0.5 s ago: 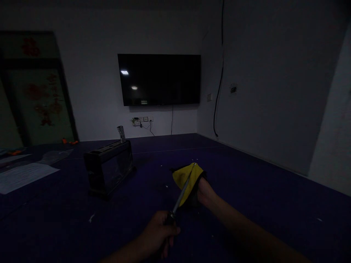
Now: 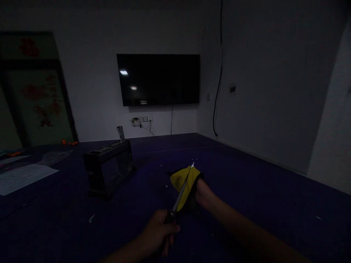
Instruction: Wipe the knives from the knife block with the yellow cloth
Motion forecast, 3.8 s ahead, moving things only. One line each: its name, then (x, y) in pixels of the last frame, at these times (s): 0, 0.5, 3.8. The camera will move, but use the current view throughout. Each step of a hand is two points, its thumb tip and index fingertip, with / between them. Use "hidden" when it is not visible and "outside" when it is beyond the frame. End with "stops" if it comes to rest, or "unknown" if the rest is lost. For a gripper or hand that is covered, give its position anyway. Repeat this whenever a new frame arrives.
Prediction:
black-handled knife: (178, 200) (179, 201) (166, 190)
yellow and grey cloth: (186, 186) (190, 182) (165, 189)
left hand: (180, 227)/(176, 228) (180, 230)/(176, 232) (170, 211)/(170, 218)
right hand: (188, 173)/(183, 176) (192, 168)/(187, 171) (168, 176)/(162, 184)

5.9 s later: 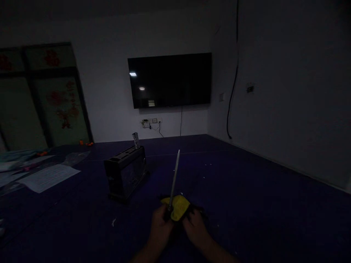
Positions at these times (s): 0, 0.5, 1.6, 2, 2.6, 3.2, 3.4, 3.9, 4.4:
left hand: (177, 215)/(178, 209) (176, 215)/(177, 212) (177, 222)/(178, 215) (176, 223)/(178, 214) (173, 213)/(174, 206) (171, 215)/(170, 208) (170, 219)/(171, 209) (170, 213)/(167, 209) (170, 214)/(166, 211)

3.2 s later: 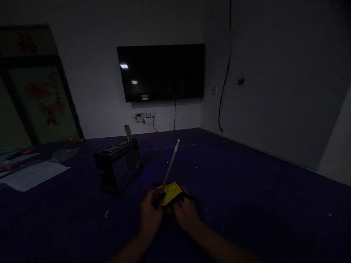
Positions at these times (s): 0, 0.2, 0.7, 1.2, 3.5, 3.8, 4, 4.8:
black-handled knife: (168, 175) (171, 177) (166, 174) (165, 175) (86, 132) (87, 129) (93, 125) (118, 131)
yellow and grey cloth: (172, 195) (171, 195) (170, 197) (170, 198) (165, 217) (165, 217) (164, 217) (165, 213)
left hand: (164, 202)/(163, 196) (163, 206)/(164, 197) (163, 200)/(160, 197) (163, 201)/(159, 199) (77, 126)/(75, 125) (79, 118)/(77, 121) (83, 116)/(88, 118) (122, 134)/(122, 138)
right hand: (173, 200)/(165, 195) (172, 201)/(164, 200) (173, 204)/(163, 197) (173, 205)/(162, 198) (159, 230)/(161, 226) (159, 230)/(160, 225) (159, 230)/(161, 227) (159, 226)/(162, 227)

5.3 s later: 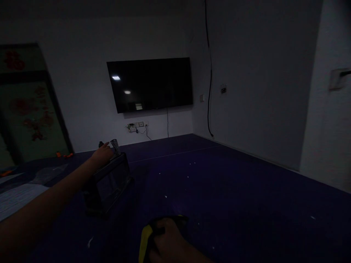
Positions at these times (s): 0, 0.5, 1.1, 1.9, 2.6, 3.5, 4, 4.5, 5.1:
black-handled knife: (103, 150) (103, 156) (103, 156) (128, 139) (164, 144) (209, 139) (202, 142) stops
yellow and grey cloth: (150, 235) (150, 236) (148, 235) (159, 234) (159, 234) (159, 234) (159, 234) (159, 234) (209, 177)
black knife block with clear sides: (108, 184) (108, 184) (105, 184) (129, 172) (159, 177) (208, 165) (204, 169) stops
left hand: (113, 157)/(110, 159) (91, 161)/(68, 166) (98, 170)/(74, 174) (107, 155)/(103, 150) (140, 158)/(137, 148) (129, 152)/(139, 154) (131, 153)/(136, 156) (111, 151)/(122, 157) (112, 153)/(121, 154)
right hand: (147, 252)/(152, 254) (153, 248)/(150, 244) (154, 230)/(154, 232) (172, 166)/(174, 156) unknown

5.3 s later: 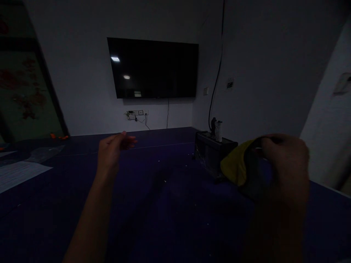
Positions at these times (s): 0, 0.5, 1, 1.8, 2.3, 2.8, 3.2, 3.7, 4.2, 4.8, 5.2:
yellow and grey cloth: (224, 166) (244, 179) (252, 193) stops
left hand: (126, 133)/(133, 138) (132, 136)/(137, 137) (132, 132)/(138, 141) (177, 167)/(176, 170) (177, 168)/(176, 168) (181, 175)/(175, 166) (180, 171)/(174, 165) (181, 172)/(176, 165) (155, 147)/(151, 157) (93, 135)/(92, 135) (83, 131)/(73, 145)

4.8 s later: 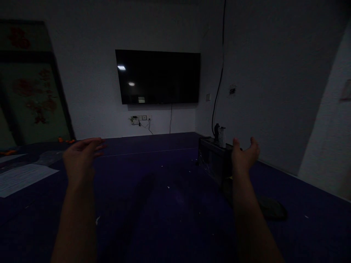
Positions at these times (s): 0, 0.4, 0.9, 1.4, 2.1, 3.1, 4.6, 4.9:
black-handled knife: (216, 135) (216, 135) (216, 135) (216, 135) (187, 127) (165, 129) (115, 142) (115, 142)
yellow and grey cloth: (262, 206) (262, 206) (262, 206) (262, 206) (262, 206) (262, 206) hidden (220, 191)
black knife block with clear sides: (216, 161) (216, 161) (216, 161) (216, 161) (188, 153) (162, 160) (115, 167) (116, 168)
left hand: (102, 140)/(101, 141) (94, 137)/(84, 150) (80, 136)/(79, 150) (71, 137)/(80, 151) (136, 142)/(137, 147) (140, 148)/(136, 140) (110, 162)/(92, 161) (106, 162)/(87, 161)
right hand: (235, 138)/(251, 137) (217, 146)/(245, 145) (219, 147)/(244, 147) (219, 147)/(244, 147) (206, 138)/(213, 130) (192, 139)/(192, 128) unknown

